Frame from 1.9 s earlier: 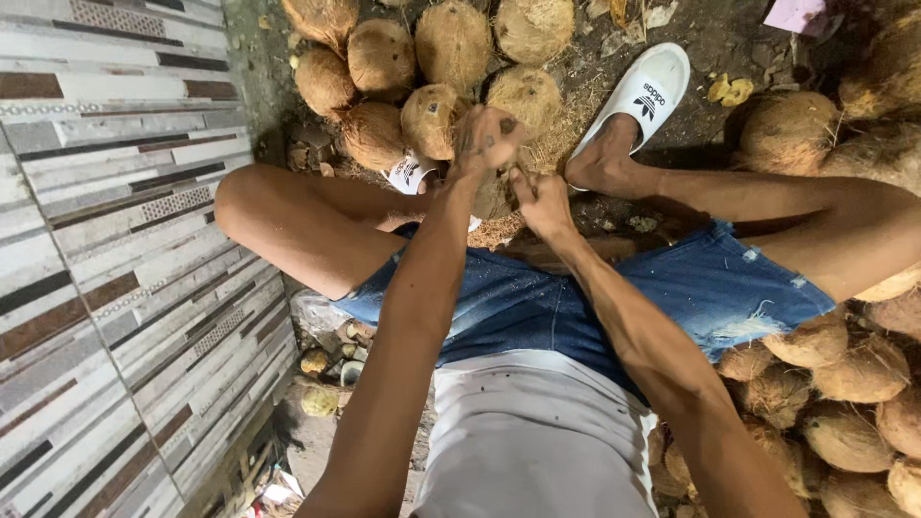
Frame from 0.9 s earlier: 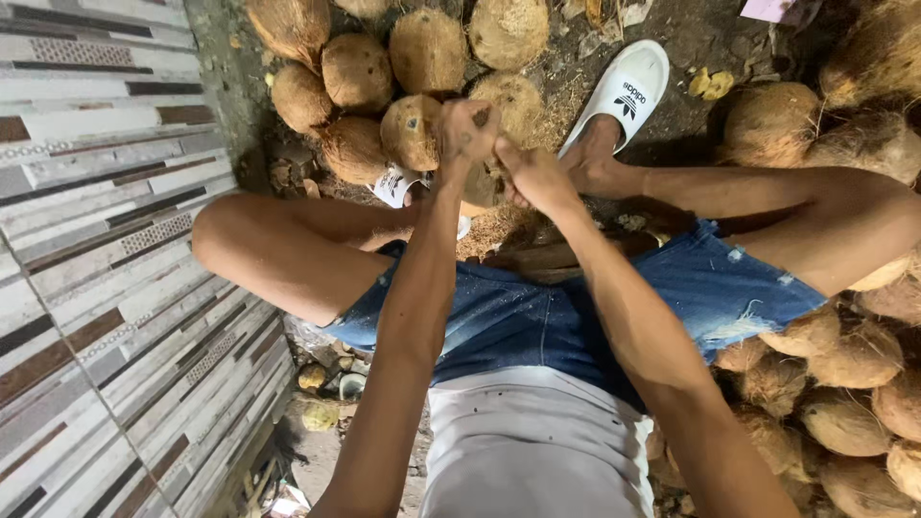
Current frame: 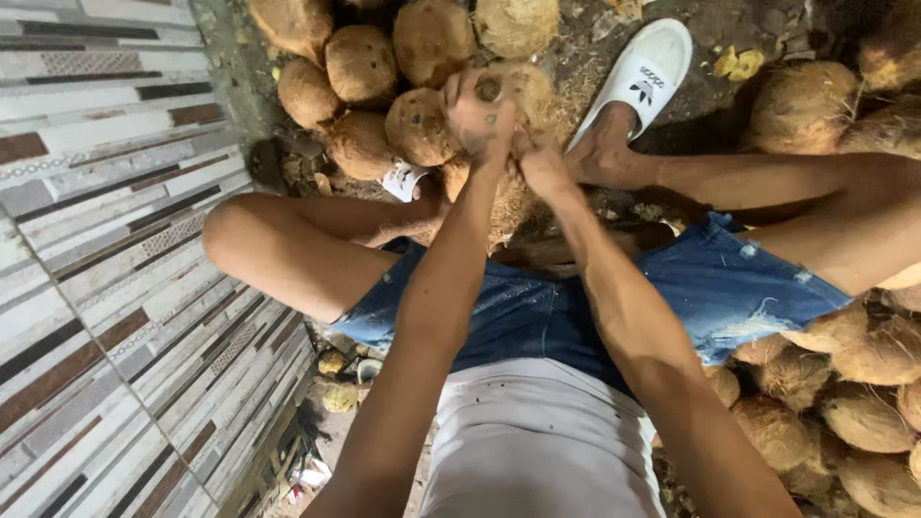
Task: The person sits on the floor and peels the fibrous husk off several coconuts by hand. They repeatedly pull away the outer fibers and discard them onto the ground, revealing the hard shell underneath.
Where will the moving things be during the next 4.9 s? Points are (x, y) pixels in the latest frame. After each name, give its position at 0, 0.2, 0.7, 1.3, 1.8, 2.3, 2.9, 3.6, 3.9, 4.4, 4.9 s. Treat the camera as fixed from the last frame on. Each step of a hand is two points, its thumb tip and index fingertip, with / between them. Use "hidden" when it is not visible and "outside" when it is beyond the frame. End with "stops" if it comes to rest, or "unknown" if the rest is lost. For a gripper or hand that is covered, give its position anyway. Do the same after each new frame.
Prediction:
brown fibrous coconut: (494, 122) (490, 130) (489, 128) (474, 142) (484, 146) (479, 144) (473, 140) (475, 124) (473, 121) (478, 121) (468, 138)
tuft of coconut husk: hidden hidden hidden hidden hidden hidden (524, 150) (538, 182) (591, 206) (570, 100) outside
left hand: (508, 64)/(493, 71) (504, 87)/(493, 89) (471, 100)/(475, 112) (487, 109)/(475, 85) (505, 121)/(485, 99) (487, 101)/(483, 87) (459, 94)/(454, 87) (467, 86)/(428, 91) (470, 82)/(434, 89) (463, 102)/(429, 114) (456, 126)/(424, 138)
right hand: (514, 140)/(509, 162) (509, 149)/(500, 168) (482, 168)/(493, 201) (465, 158)/(480, 179) (494, 174)/(499, 171) (480, 159)/(488, 173) (518, 157)/(537, 139) (533, 190)/(534, 207) (587, 197)/(580, 213) (547, 122)/(579, 89) outside

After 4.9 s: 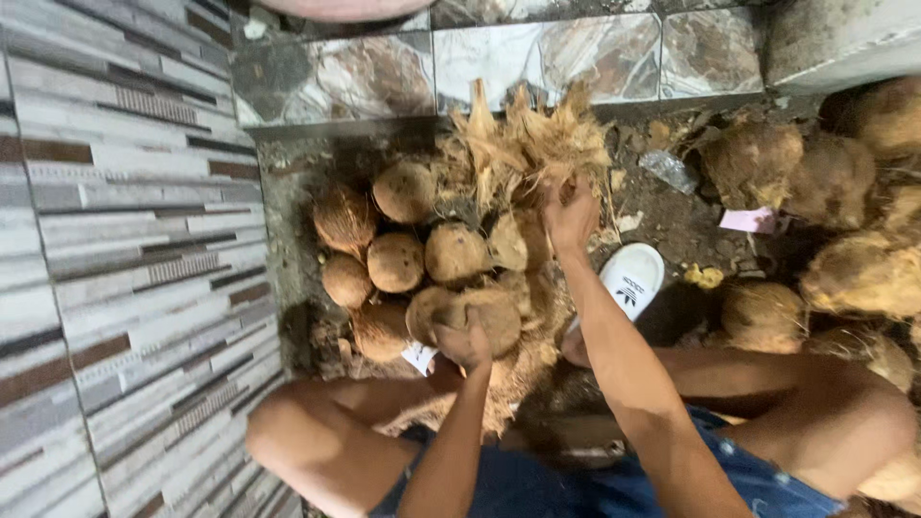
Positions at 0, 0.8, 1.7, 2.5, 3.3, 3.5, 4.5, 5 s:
brown fibrous coconut: (479, 324) (482, 332) (514, 328) (515, 329) (517, 340) (519, 342) (524, 345) (519, 335)
tuft of coconut husk: (557, 176) (552, 144) hidden hidden hidden hidden hidden hidden
left hand: (470, 314)/(440, 321) (471, 324)/(438, 334) (492, 328)/(492, 297) (532, 361)/(499, 306) (517, 345)/(506, 308) (515, 346)/(507, 309) (544, 342)/(530, 319) (536, 336)/(524, 309)
right hand: (550, 186)/(565, 186) (509, 211)/(530, 141) (499, 365)/(527, 311) (530, 355)/(524, 311) (534, 340)/(539, 335) (544, 333)/(546, 338) (552, 327)/(552, 327) (527, 333)/(537, 335)

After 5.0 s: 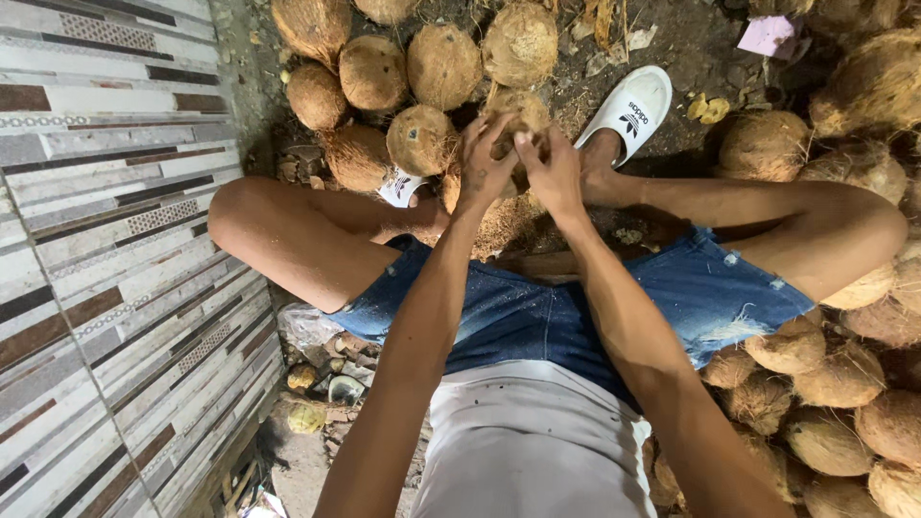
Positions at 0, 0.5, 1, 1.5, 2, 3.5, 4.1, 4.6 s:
left hand: (530, 147)/(518, 115) (508, 135)/(504, 113) (518, 132)/(505, 115) (522, 135)/(506, 114) (525, 139)/(498, 117) (518, 177)/(499, 108) (518, 162)/(500, 120) (528, 165)/(506, 127)
right hand: (520, 143)/(530, 152) (505, 142)/(520, 183) (518, 152)/(513, 189) (514, 162)/(530, 192) (500, 160)/(529, 152) (503, 158)/(513, 139) (550, 127)/(529, 143) (552, 154)/(530, 171)

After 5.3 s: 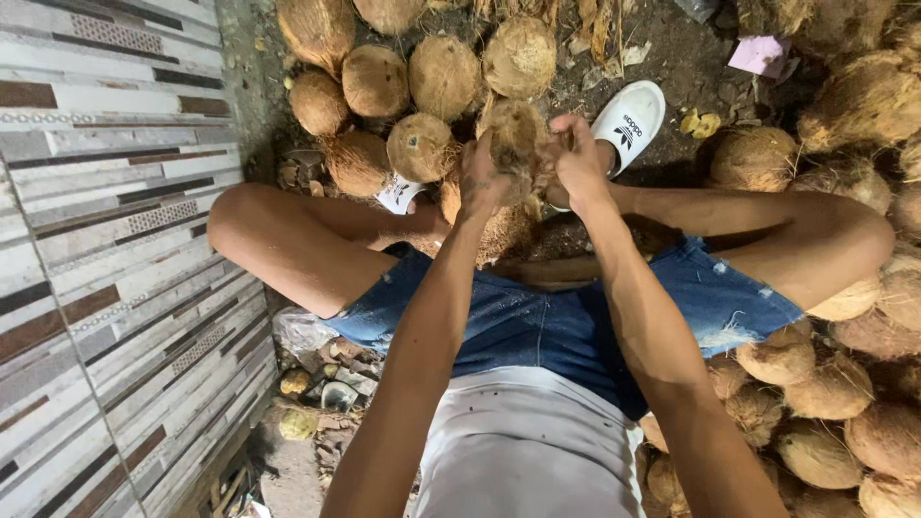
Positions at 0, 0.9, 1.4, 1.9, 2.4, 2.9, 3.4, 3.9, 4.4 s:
brown fibrous coconut: (514, 151) (508, 165) (508, 181) (511, 177) (510, 153) stops
tuft of coconut husk: (551, 161) outside hidden hidden hidden hidden hidden hidden hidden
left hand: (527, 177)/(498, 139) (508, 204)/(490, 151) (517, 215)/(494, 156) (524, 204)/(495, 149) (520, 180)/(499, 136) (515, 184)/(494, 131) (515, 178)/(511, 129) (513, 183)/(510, 126) (505, 192)/(498, 128)
right hand: (546, 144)/(552, 127) outside outside outside (515, 170)/(516, 153) (534, 148)/(529, 159) (531, 150)/(525, 153) (526, 139)/(522, 159) (543, 114)/(524, 129)

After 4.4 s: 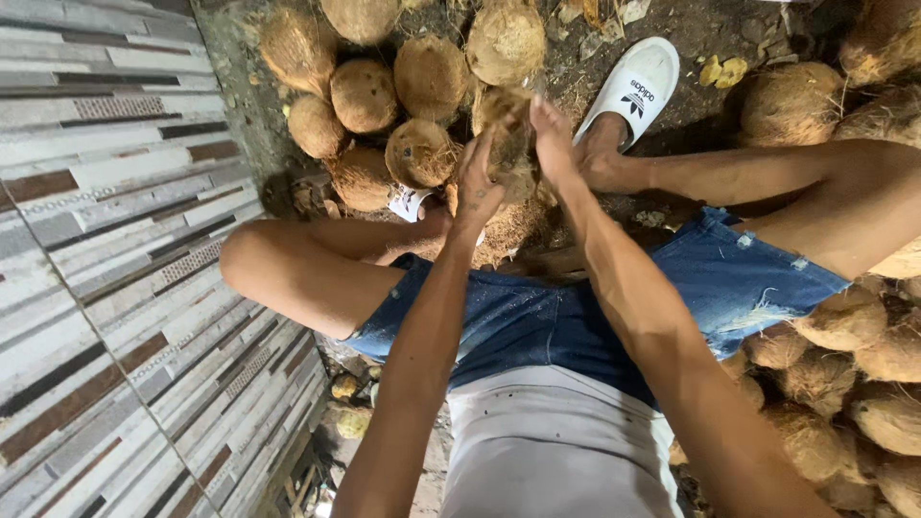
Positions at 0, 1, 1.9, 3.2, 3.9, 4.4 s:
brown fibrous coconut: (509, 151) (508, 159) (505, 158) (490, 160) stops
left hand: (508, 189)/(489, 125) (503, 193)/(486, 123) (528, 181)/(509, 129) (525, 193)/(462, 137) (513, 174)/(467, 132) (500, 165)/(471, 140)
right hand: (530, 104)/(515, 122) (512, 126)/(504, 112) (525, 111)/(520, 115) (519, 103)/(516, 138) (485, 184)/(515, 126) (551, 121)/(527, 151)

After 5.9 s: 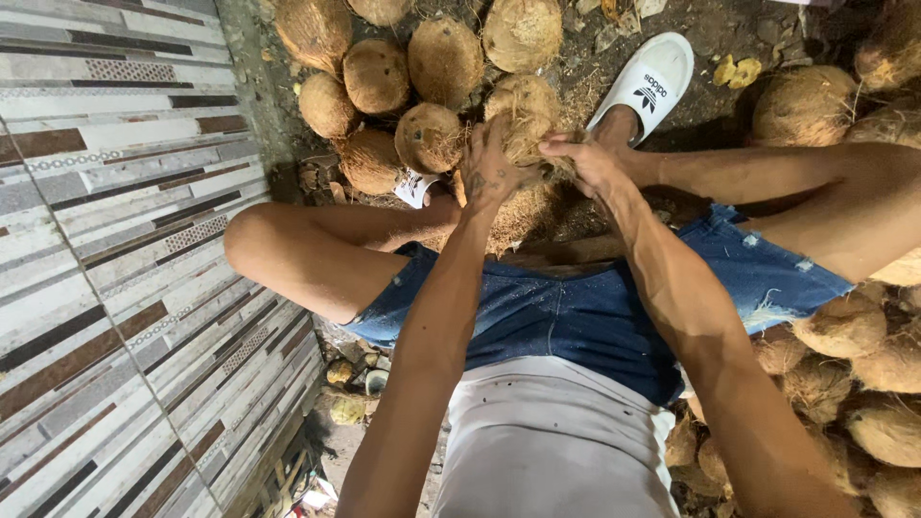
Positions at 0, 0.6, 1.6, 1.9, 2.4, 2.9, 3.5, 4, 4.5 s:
brown fibrous coconut: (521, 145) (520, 141) (522, 143) (521, 134) (523, 145) (519, 139) (507, 144) (506, 131) (506, 130)
bunch of loose husk fibers: (564, 161) (557, 166) (570, 161) (565, 161) (571, 162) (570, 148) (537, 137) (558, 85) (558, 75)
left hand: (546, 171)/(503, 120) (523, 162)/(498, 108) (552, 166)/(501, 113) (545, 173)/(497, 118) (551, 175)/(502, 113) (550, 160)/(494, 107) (529, 166)/(481, 121) (540, 164)/(494, 112) (534, 166)/(481, 116)
right hand: (534, 149)/(540, 154) (505, 159)/(530, 175) (592, 182)/(532, 124) (514, 161)/(549, 155) (526, 138)/(528, 140) (543, 116)/(535, 121) (515, 122)/(511, 137) (557, 76)/(541, 91) (537, 78)/(515, 85)

